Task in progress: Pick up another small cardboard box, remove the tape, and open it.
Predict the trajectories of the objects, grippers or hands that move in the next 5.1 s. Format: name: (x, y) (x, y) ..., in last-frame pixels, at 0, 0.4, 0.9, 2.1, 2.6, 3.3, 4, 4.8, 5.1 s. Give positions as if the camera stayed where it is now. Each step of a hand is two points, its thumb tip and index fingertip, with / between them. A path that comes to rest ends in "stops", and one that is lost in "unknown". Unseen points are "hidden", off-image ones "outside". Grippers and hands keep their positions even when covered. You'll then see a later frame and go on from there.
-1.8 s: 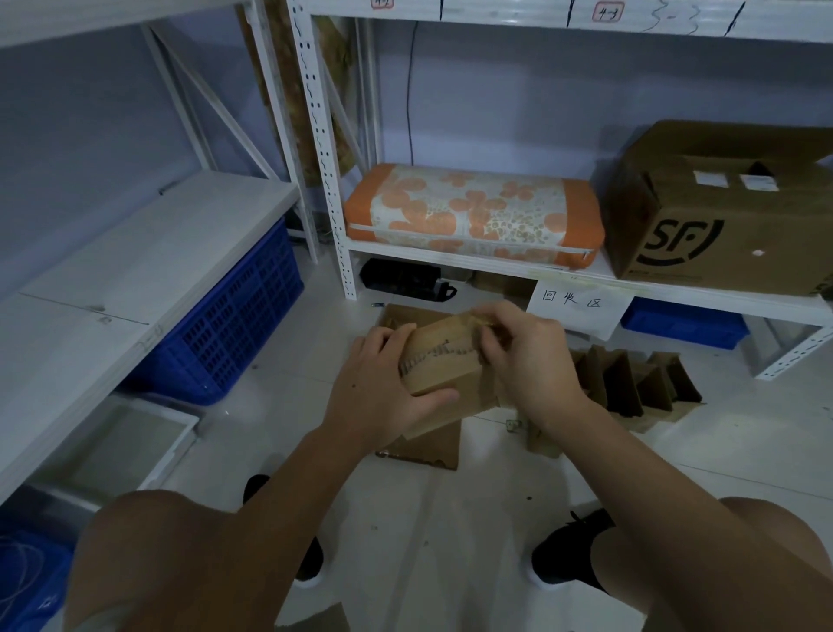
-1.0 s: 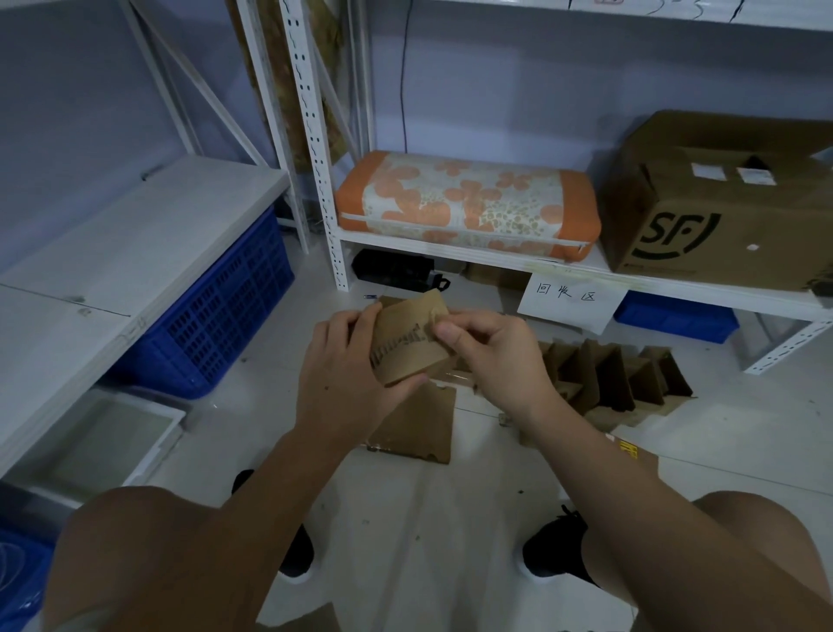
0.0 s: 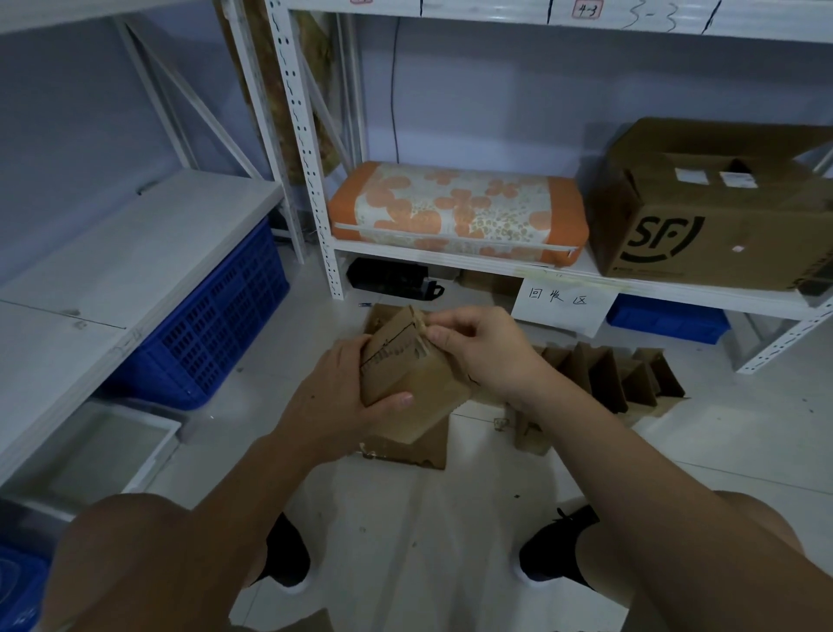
small cardboard box with black print: (410, 374) (408, 376) (402, 363) (416, 358) (418, 361) (418, 366) (418, 366) (422, 354) (425, 340)
strip of clear tape: (422, 322) (433, 331) (448, 332) (452, 319) (451, 329) (452, 338) (449, 337) hidden hidden
left hand: (409, 393)/(371, 338) (413, 387)/(369, 343) (408, 361)/(374, 340) (417, 358)/(397, 343) (419, 360)/(399, 344) (420, 365)/(402, 347) (422, 365)/(402, 349) (428, 354)/(404, 332) (438, 346)/(414, 316)
right hand: (430, 327)/(423, 317) (437, 328)/(439, 331) (461, 335)/(460, 331) (457, 323)/(460, 319) (455, 327)/(456, 325) (452, 338)/(454, 343) (450, 332)/(452, 335) (429, 310)/(426, 311) (430, 345)/(421, 304)

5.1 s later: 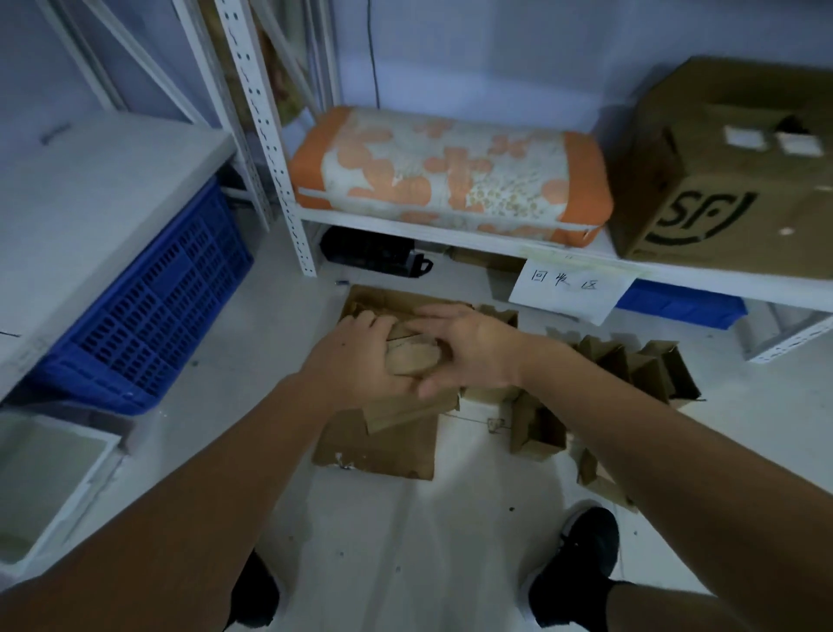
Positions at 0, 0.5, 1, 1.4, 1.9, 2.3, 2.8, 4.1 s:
small cardboard box with black print: (410, 374) (427, 463) (445, 474) (431, 461) (451, 465) (468, 451) (465, 472) (467, 454)
left hand: (428, 387)/(396, 332) (441, 501)/(426, 378) (451, 498)/(406, 377) (440, 480)/(393, 363) (415, 465)/(403, 371) (466, 538)/(408, 364) (454, 543)/(408, 378) (415, 495)/(361, 349)
right hand: (418, 387)/(406, 322) (463, 483)/(431, 386) (506, 478)/(477, 373) (497, 504)/(476, 429) (491, 547)/(507, 437) (509, 508)/(530, 354) (501, 581)/(530, 353) (535, 548)/(528, 350)

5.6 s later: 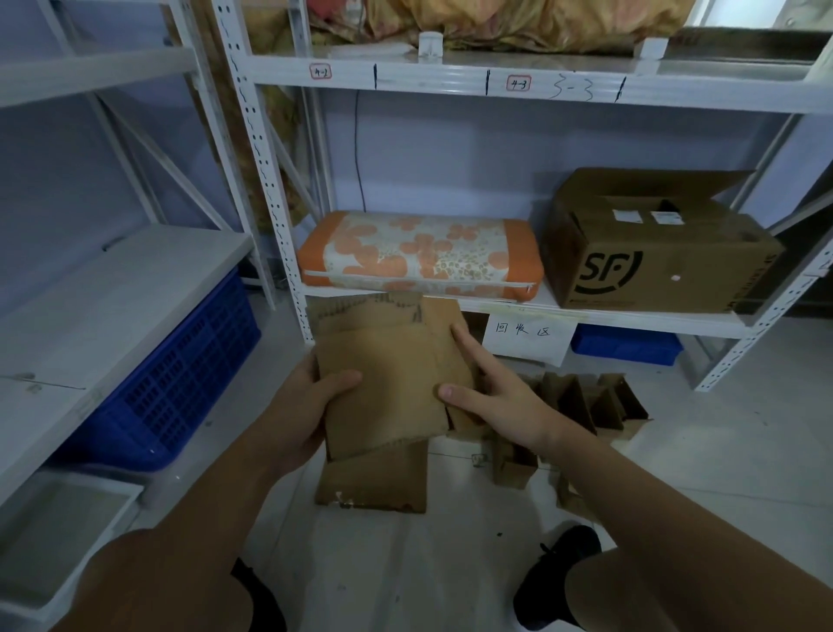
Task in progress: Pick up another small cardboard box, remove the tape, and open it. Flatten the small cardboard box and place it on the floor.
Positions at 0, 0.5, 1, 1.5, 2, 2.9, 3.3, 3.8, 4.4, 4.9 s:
small cardboard box with black print: (393, 374) (391, 375) (361, 352) (353, 346) (370, 407) (369, 442) (368, 442) (386, 415) (379, 483) (379, 483)
left hand: (362, 373)/(356, 337) (375, 376)/(345, 320) (370, 384)/(336, 320) (360, 412)/(334, 366) (359, 459)/(346, 422) (355, 482)/(346, 452) (356, 478)/(346, 451) (379, 452)/(375, 435) (449, 440)/(441, 423) (453, 436)/(449, 414)
right hand: (441, 391)/(453, 326) (438, 384)/(456, 320) (424, 365)/(434, 322) (407, 399)/(416, 367) (396, 457)/(409, 426) (387, 478)/(401, 454) (389, 484)/(401, 460) (406, 462)/(411, 447) (475, 428)/(479, 409) (478, 422)/(473, 419)

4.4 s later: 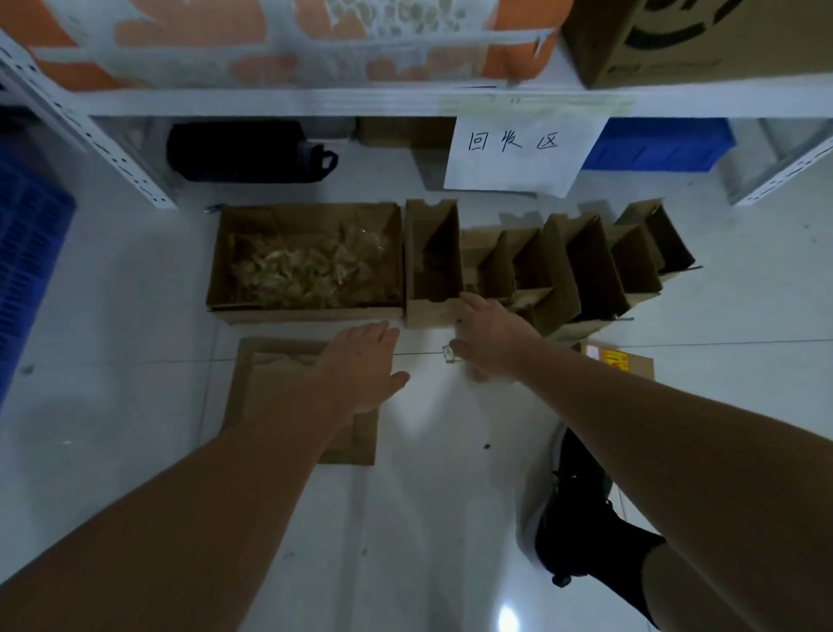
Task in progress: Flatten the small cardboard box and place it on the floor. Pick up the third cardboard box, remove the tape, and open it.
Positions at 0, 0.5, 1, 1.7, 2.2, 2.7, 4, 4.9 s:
tall cardboard box with yellow sticker: (432, 263) (434, 260) (434, 325) (354, 483) (338, 415) (379, 440) (286, 499) (317, 562)
left hand: (407, 369)/(393, 334) (414, 355)/(404, 314) (403, 348)/(413, 282) (243, 567)/(269, 468) outside unknown
right hand: (449, 341)/(453, 302) (451, 318)/(444, 313) (452, 333)/(441, 335) outside/(434, 468) outside/(569, 315) outside/(534, 500) unknown

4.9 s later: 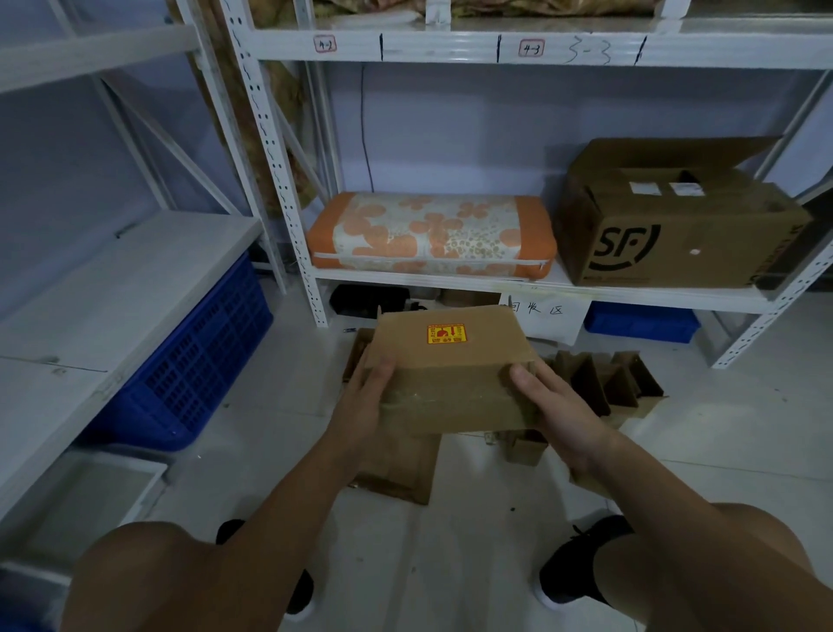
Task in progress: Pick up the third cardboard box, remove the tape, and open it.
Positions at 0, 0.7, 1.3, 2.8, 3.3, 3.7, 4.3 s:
tall cardboard box with yellow sticker: (452, 369) (443, 361) (434, 339) (430, 333) (423, 412) (441, 405) (429, 392)
left hand: (392, 355)/(391, 345) (403, 366)/(376, 355) (395, 357)/(356, 328) (397, 359)/(360, 334) (446, 422)/(453, 316) (444, 378)/(414, 322) (422, 361)/(377, 322)
right hand: (507, 363)/(500, 342) (497, 356)/(501, 317) (490, 354)/(489, 331) (488, 340)/(499, 318) (443, 413)/(450, 319) (482, 392)/(492, 322) (502, 347)/(516, 311)

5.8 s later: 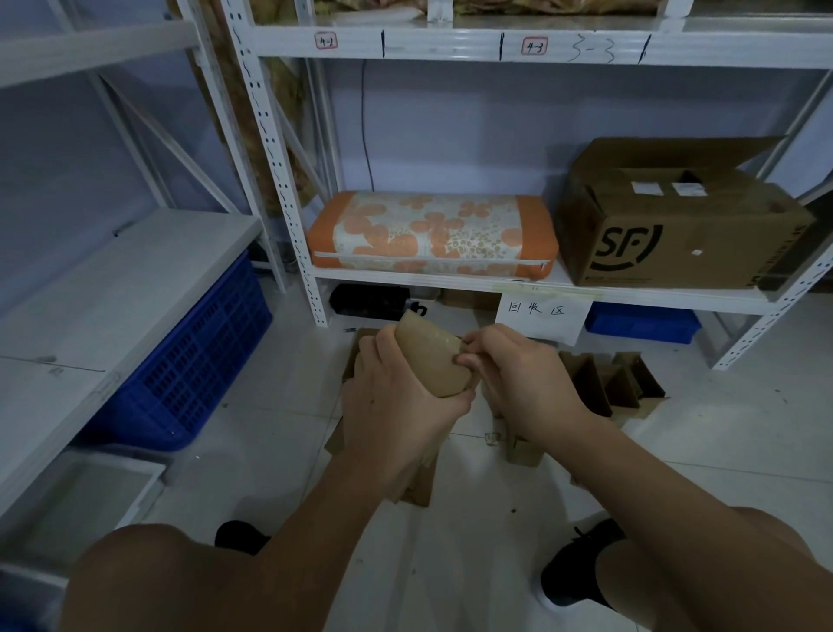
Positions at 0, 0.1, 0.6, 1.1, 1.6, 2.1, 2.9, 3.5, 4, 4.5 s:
tall cardboard box with yellow sticker: (427, 388) (428, 388) (422, 398) (417, 390) (416, 380) (415, 401) (411, 404) (410, 396) (421, 390) (429, 392)
left hand: (479, 388)/(400, 327) (482, 388)/(401, 328) (473, 389)/(392, 330) (465, 372)/(380, 323) (466, 374)/(377, 319) (448, 388)/(370, 326) (456, 396)/(373, 335) (459, 401)/(375, 336) (467, 415)/(395, 336) (464, 435)/(403, 344)
right hand: (460, 355)/(470, 354) (460, 350)/(470, 353) (458, 354)/(462, 351) (453, 350)/(464, 359) (462, 346)/(470, 353) (463, 353)/(458, 331) (458, 361)/(452, 359) (452, 370)/(450, 356) (448, 361)/(445, 360) (475, 358)/(469, 362)

